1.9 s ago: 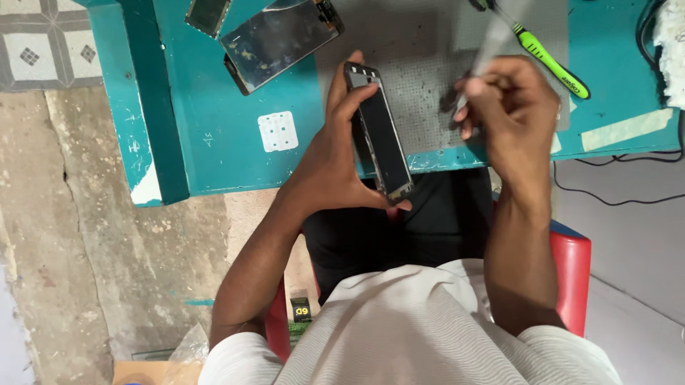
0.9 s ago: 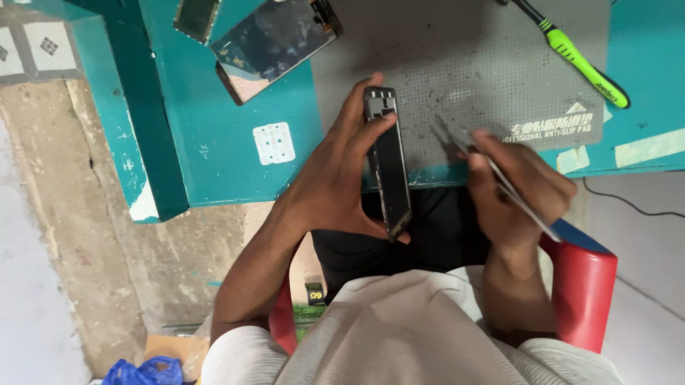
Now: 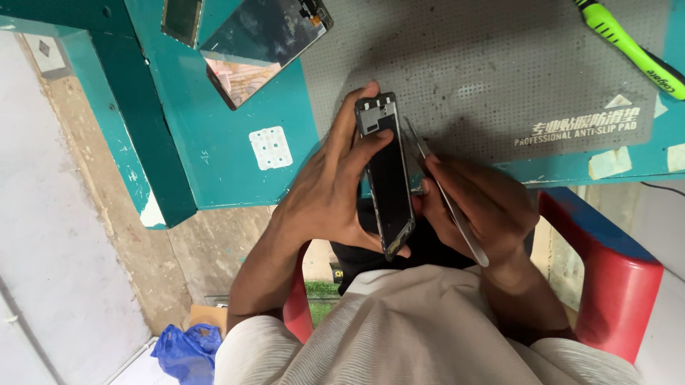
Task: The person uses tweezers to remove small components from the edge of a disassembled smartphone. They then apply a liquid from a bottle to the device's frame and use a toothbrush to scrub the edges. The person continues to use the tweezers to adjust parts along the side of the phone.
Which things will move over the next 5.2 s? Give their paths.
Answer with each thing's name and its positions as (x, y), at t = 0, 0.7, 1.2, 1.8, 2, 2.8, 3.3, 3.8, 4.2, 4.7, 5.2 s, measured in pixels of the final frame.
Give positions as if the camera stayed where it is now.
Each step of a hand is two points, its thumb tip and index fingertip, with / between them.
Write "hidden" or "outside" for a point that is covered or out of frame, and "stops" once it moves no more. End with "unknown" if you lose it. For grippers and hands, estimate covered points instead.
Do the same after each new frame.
black smartphone frame: (386, 174) (386, 176) (383, 179) (381, 185) (380, 185) stops
metal tweezers: (445, 192) (436, 193) (429, 198) (424, 220) (427, 219) (413, 227) stops
left hand: (408, 254)/(386, 129) (406, 254)/(390, 132) (404, 256)/(386, 134) (401, 261)/(382, 140) (402, 262)/(377, 143) stops
right hand: (427, 176)/(434, 157) (423, 171)/(430, 152) (416, 176)/(425, 157) (416, 193)/(423, 177) (419, 187)/(424, 172) (411, 190)/(416, 175) stops

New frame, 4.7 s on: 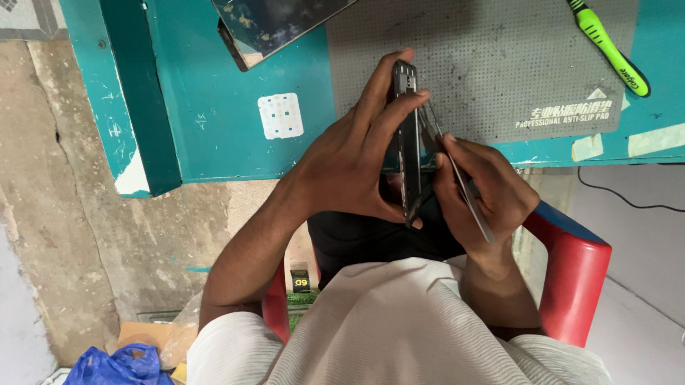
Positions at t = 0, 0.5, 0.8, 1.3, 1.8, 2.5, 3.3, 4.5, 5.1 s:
black smartphone frame: (408, 142) (408, 142) (408, 142) (407, 142) (408, 143) (408, 144) (411, 145) (403, 156) (373, 185)
metal tweezers: (459, 172) (458, 171) (459, 171) (457, 169) (458, 163) (465, 171) (465, 154) (506, 147) (441, 85)
left hand: (426, 227)/(419, 91) (425, 226)/(419, 91) (426, 227)/(419, 91) (424, 225)/(419, 93) (424, 225)/(422, 94) (424, 227)/(417, 94) (418, 226)/(420, 95) (414, 236)/(412, 108) (398, 267)/(330, 163)
right hand: (441, 152)/(451, 135) (441, 152)/(451, 135) (440, 153)/(451, 136) (438, 150)/(449, 134) (436, 144)/(447, 128) (443, 148)/(452, 134) (439, 126)/(448, 111) (480, 109)/(490, 82) outside

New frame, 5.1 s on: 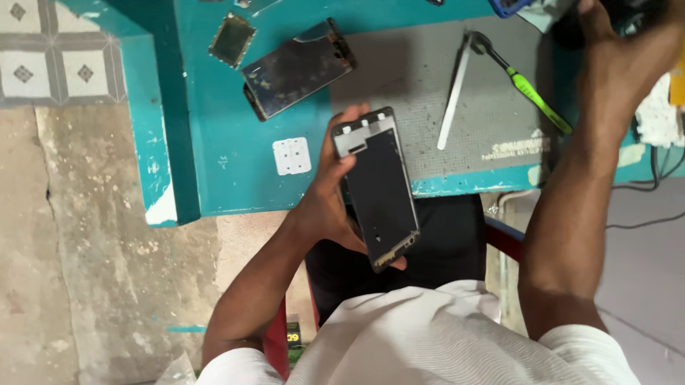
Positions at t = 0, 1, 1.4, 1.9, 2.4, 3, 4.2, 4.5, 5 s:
black smartphone frame: (377, 187) (391, 172) (391, 173) (391, 174) (392, 173) (390, 171) (387, 167) stops
dark bottle with white label: (621, 15) (484, 52) (489, 51) (487, 51) (485, 50) (483, 55) (477, 63) stops
left hand: (397, 269)/(353, 157) (404, 258)/(380, 141) (404, 258)/(383, 143) (404, 260)/(382, 143) (405, 260)/(382, 145) (404, 259)/(380, 143) (407, 250)/(374, 137) stops
right hand: (587, 24)/outside (457, 75)/(454, 70) (462, 72)/(456, 72) (457, 69)/(454, 74) (456, 66)/(451, 76) (453, 73)/(451, 80) (446, 76)/(440, 88) stops

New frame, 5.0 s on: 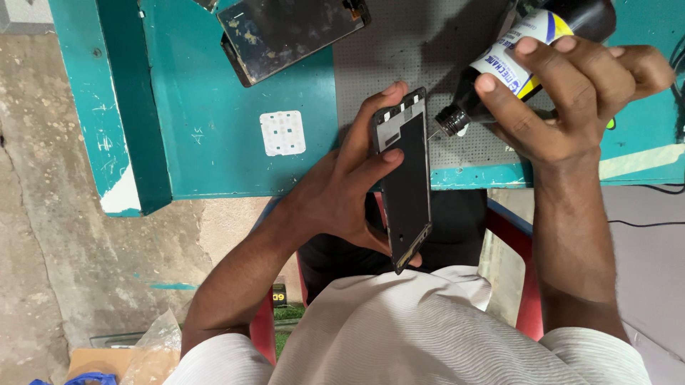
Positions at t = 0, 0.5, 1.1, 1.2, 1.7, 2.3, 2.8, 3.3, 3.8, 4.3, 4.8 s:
black smartphone frame: (405, 179) (403, 177) (409, 168) (410, 170) (413, 169) (415, 166) (416, 163) stops
metal tweezers: (462, 132) (462, 132) (462, 132) (462, 132) (462, 132) (597, 147) (513, 184) (470, 197) (461, 193) stops
dark bottle with white label: (526, 59) (543, 57) (602, 31) (601, 33) (627, 44) hidden hidden hidden hidden hidden hidden
green and black toothbrush: (574, 72) (574, 72) (574, 72) (574, 72) (574, 72) (595, 72) (590, 76) stops
left hand: (415, 268)/(398, 157) (416, 266)/(399, 154) (419, 255)/(418, 137) (420, 250)/(423, 138) (422, 247)/(418, 127) (422, 245)/(425, 123) (424, 243)/(429, 114) (428, 239)/(428, 113) stops
right hand: (482, 68)/(475, 87) (510, 95)/(562, 43) (636, 27)/(634, 23) (633, 28)/(634, 26) (602, 95)/(628, 61) (550, 102)/(560, 96) (476, 174)/(494, 163) (444, 183)/(456, 169) (438, 182)/(449, 166) stops

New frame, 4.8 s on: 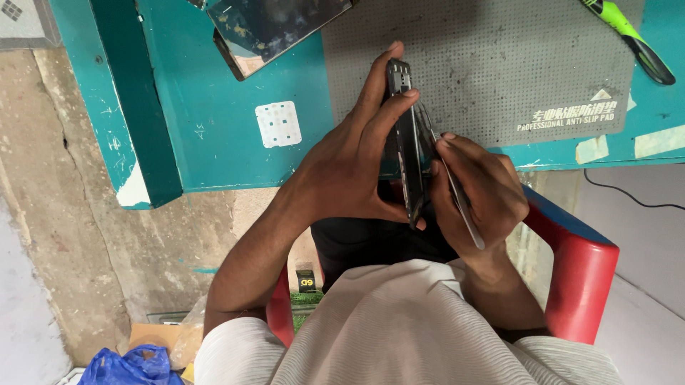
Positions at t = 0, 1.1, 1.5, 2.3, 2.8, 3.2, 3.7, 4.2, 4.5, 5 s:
metal tweezers: (452, 178) (445, 169) (444, 152) (446, 168) (454, 180) (453, 170) (449, 161) (452, 168) (447, 153) (452, 173)
right hand: (439, 161)/(447, 142) (436, 155)/(443, 137) (431, 136)/(439, 118) (431, 151)/(439, 132) (438, 165)/(447, 145) (436, 151)/(447, 133) (432, 146)/(444, 126) (433, 154)/(445, 134) (430, 137)/(442, 118) (436, 156)/(446, 138)

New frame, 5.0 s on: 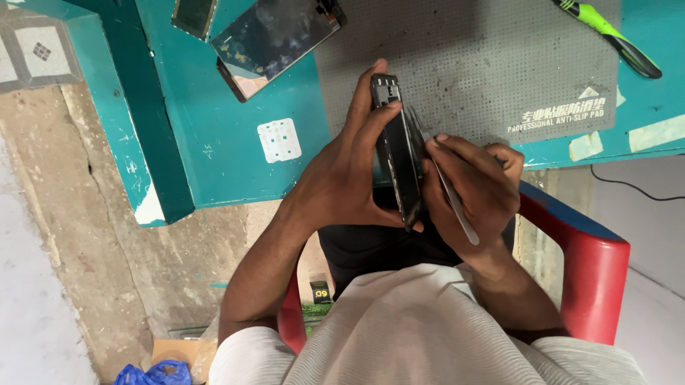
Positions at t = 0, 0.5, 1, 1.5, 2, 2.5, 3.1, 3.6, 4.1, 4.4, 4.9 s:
metal tweezers: (444, 176) (443, 173) (441, 169) (441, 168) (440, 167) (439, 158) (438, 161) (441, 168) (444, 182) (449, 191) (447, 185)
right hand: (427, 161)/(434, 143) (426, 157)/(434, 139) (424, 155)/(434, 138) (426, 155)/(435, 137) (423, 153)/(433, 136) (420, 142)/(428, 121) (419, 144)/(427, 124) (421, 151)/(429, 132) (427, 167)/(432, 147) (431, 176)/(438, 157) (431, 172)/(439, 153)

